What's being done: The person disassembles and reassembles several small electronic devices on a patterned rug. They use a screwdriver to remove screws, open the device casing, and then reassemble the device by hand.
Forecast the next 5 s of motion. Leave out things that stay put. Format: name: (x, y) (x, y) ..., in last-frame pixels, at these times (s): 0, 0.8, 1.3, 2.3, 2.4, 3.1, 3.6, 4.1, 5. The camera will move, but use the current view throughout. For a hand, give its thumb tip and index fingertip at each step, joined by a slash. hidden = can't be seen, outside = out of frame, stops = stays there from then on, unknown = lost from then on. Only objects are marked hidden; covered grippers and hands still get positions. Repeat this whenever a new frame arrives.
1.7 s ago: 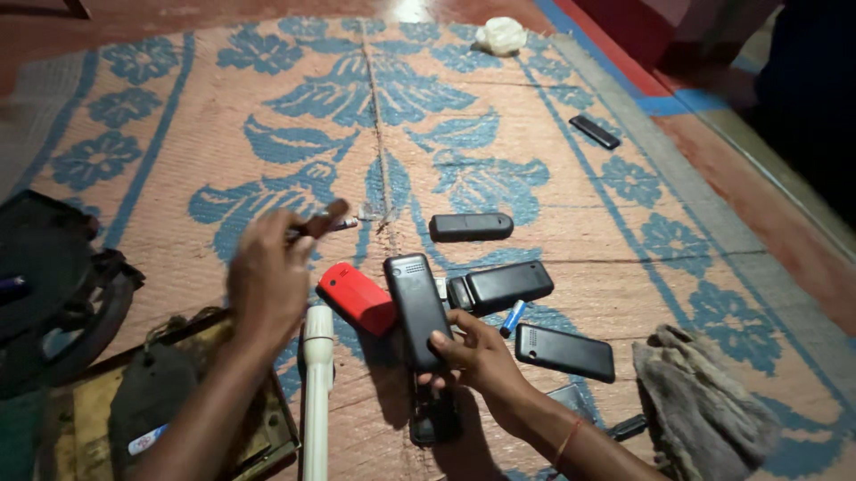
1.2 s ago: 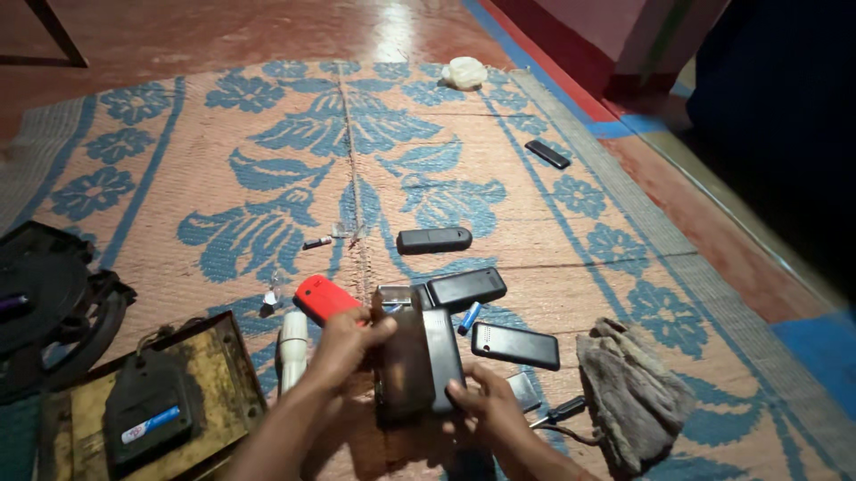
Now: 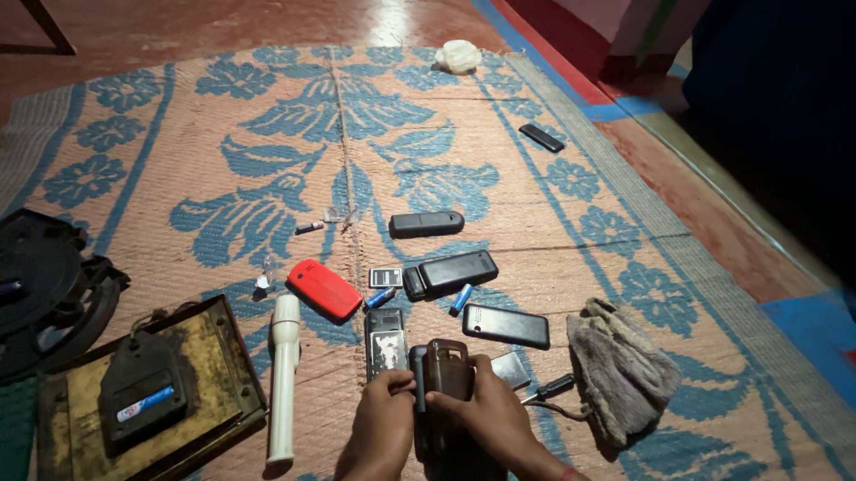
black keypad phone: (425, 394) (438, 391) (425, 397) (435, 390) (434, 390) (439, 415) (437, 414) (435, 407) (409, 393)
translucent brown phone case: (449, 387) (443, 388) (451, 398) (435, 389) (434, 388) (439, 414) (437, 413) (435, 406) (411, 388)
left hand: (403, 391)/(408, 376) (415, 402)/(411, 388) (422, 389)/(416, 383) (408, 389)/(421, 393) (419, 392)/(427, 393) (428, 402)/(422, 389) (423, 402)/(397, 393) (418, 397)/(399, 387) (388, 394)/(397, 390)
right hand: (431, 399)/(465, 368) (428, 401)/(458, 392) (458, 391)/(458, 393) (424, 432)/(461, 368) (424, 431)/(459, 366) (449, 441)/(455, 403) (461, 461)/(450, 406) (466, 453)/(454, 404) (449, 422)/(442, 398)

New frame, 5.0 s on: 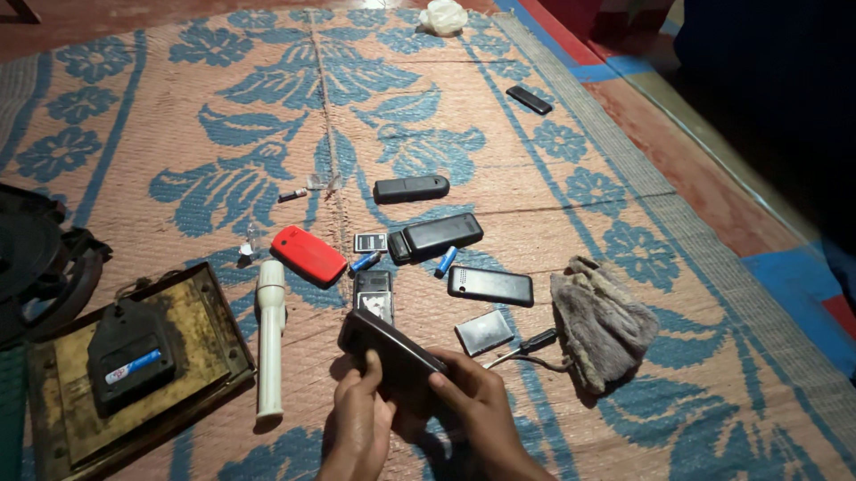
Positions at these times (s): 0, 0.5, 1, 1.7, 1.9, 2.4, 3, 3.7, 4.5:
black keypad phone: (395, 355) (393, 357) (384, 358) (394, 346) (385, 343) (404, 348) (403, 351) (422, 373) (399, 360)
translucent brown phone case: (396, 350) (396, 353) (384, 355) (398, 344) (385, 342) (407, 346) (415, 345) (442, 343) (411, 352)
left hand: (374, 357)/(384, 354) (397, 344)/(392, 335) (385, 337)/(376, 333) (404, 338)/(385, 325) (395, 338)/(380, 331) (374, 333)/(396, 341) (414, 346)/(423, 349) (426, 373)/(431, 343) (400, 354)/(408, 334)
right hand: (432, 380)/(426, 358) (424, 373)/(422, 355) (416, 376)/(416, 361) (424, 374)/(425, 361) (418, 379)/(421, 353) (407, 398)/(429, 331) (426, 367)/(423, 355) (458, 367)/(462, 339) (412, 388)/(439, 336)

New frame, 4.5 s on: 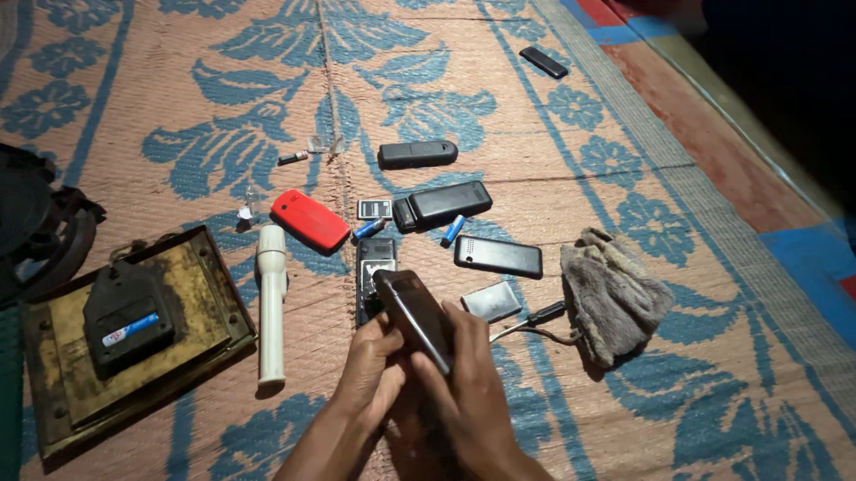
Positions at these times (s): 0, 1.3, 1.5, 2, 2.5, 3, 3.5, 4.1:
black keypad phone: (405, 327) (431, 318) (442, 329) (443, 344) (442, 357) (443, 353) (442, 359) (433, 326)
translucent brown phone case: (417, 319) (431, 316) (442, 328) (443, 343) (442, 356) (443, 351) (442, 358) (433, 326)
left hand: (405, 321)/(414, 302) (431, 311)/(442, 318) (445, 323)/(441, 315) (450, 318)/(440, 314) (448, 306)/(439, 299) (448, 311)/(433, 298) (441, 315)/(428, 302) (396, 285)/(391, 283)
right hand: (419, 354)/(447, 304) (432, 323)/(455, 269) (470, 285)/(468, 266) (456, 301)/(451, 297) (451, 304)/(448, 298) (463, 295)/(452, 296) (461, 303)/(455, 314) (447, 331)/(435, 330)

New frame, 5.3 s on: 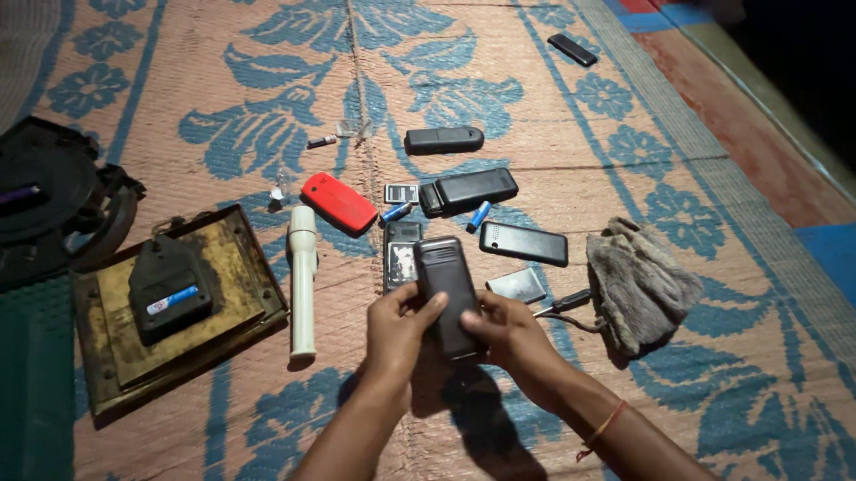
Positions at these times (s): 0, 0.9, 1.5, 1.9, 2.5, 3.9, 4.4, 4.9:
black keypad phone: (449, 299) (332, 240) (200, 196) (185, 191) (179, 177) (186, 191) stops
translucent brown phone case: (449, 299) (332, 240) (200, 196) (185, 191) (179, 177) (186, 191) stops
black remote control: (444, 140) (444, 140) (444, 140) (444, 140) (444, 140) (446, 148) (434, 162) (417, 186)
torn white plastic wrapper: (278, 191) (278, 191) (278, 191) (278, 191) (300, 179) stops
left hand: (446, 296)/(446, 293) (328, 260)/(318, 228) (191, 204)/(184, 187) (174, 200)/(161, 183) (181, 189)/(174, 150) (427, 199)/(429, 157) (412, 190)/(412, 165) (394, 159)/(415, 193)
right hand: (462, 312)/(448, 301) (351, 278)/(340, 215) (216, 245)/(197, 185) (186, 249)/(169, 193) (277, 220)/(247, 186) (440, 168)/(440, 129) (447, 157)/(447, 136) (428, 170)/(408, 150)

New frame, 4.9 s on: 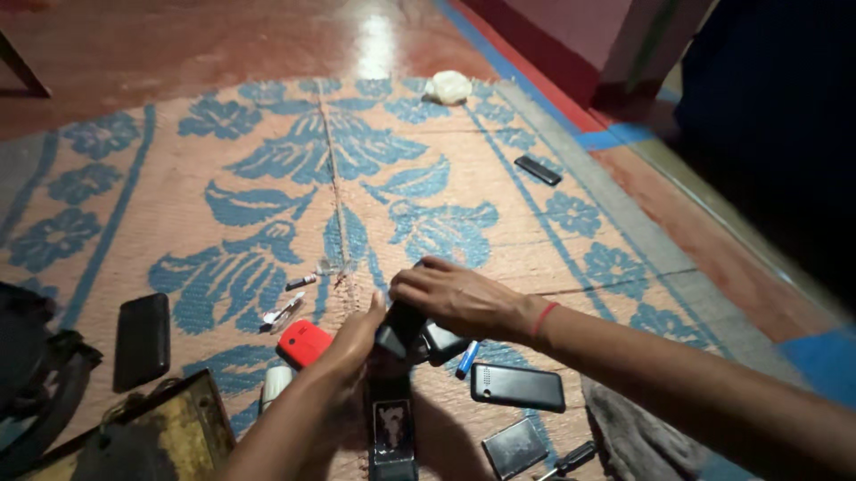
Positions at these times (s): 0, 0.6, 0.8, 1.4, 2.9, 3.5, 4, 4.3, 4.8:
black remote control: (405, 318) (380, 331) (396, 326) (430, 327) (402, 371) (433, 379) (426, 377) (416, 389) (414, 405)
remote battery cover: hidden (382, 338) (403, 336) (458, 354) (467, 379) outside stops
left hand: (378, 290)/(403, 323) (350, 341)/(392, 337) (374, 336)/(413, 327) (407, 337)/(442, 342) (375, 368)/(421, 384) (432, 401)/(424, 373) (413, 396)/(414, 367) (401, 376)/(428, 369) (393, 383)/(429, 393)
right hand: (418, 312)/(394, 294) (459, 322)/(427, 271) (438, 341)/(415, 277) (437, 371)/(459, 298) (469, 347)/(466, 351) (436, 378)/(436, 371) (446, 396)/(454, 367) (430, 404)/(431, 373) (425, 420)/(415, 387)

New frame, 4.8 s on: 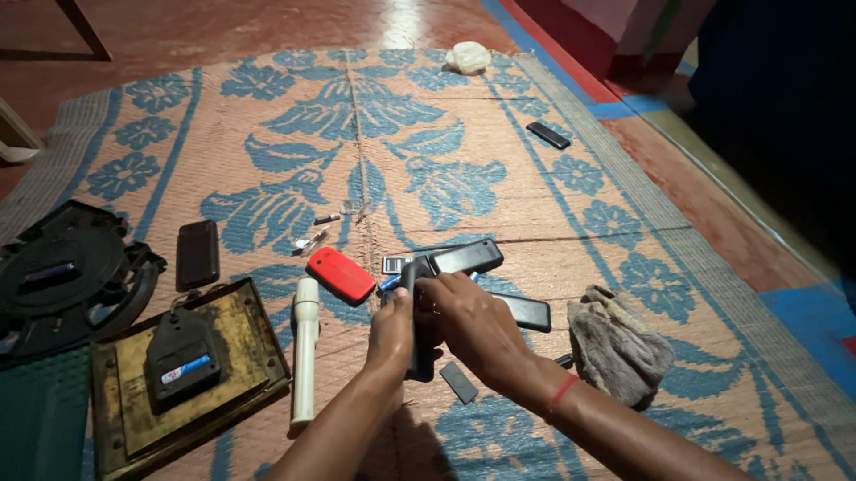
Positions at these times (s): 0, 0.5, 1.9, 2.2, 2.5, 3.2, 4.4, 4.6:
black remote control: (419, 321) (422, 336) (422, 335) (426, 319) (429, 320) (437, 325) (430, 331) (419, 337)
small dark battery: hidden hidden (423, 316) hidden hidden hidden (458, 316) (470, 312)
left hand: (402, 291)/(430, 304) (406, 300)/(432, 323) (405, 308)/(437, 327) (423, 311)/(441, 305) (430, 320)/(441, 295) (433, 322)/(446, 308) (412, 316)/(434, 305) (403, 321)/(428, 325)
right hand: (424, 313)/(418, 288) (426, 332)/(424, 289) (429, 320)/(431, 299) (429, 313)/(434, 299) (428, 312)/(442, 297) (434, 314)/(449, 311) (460, 294)/(456, 302) (472, 306)/(459, 300)

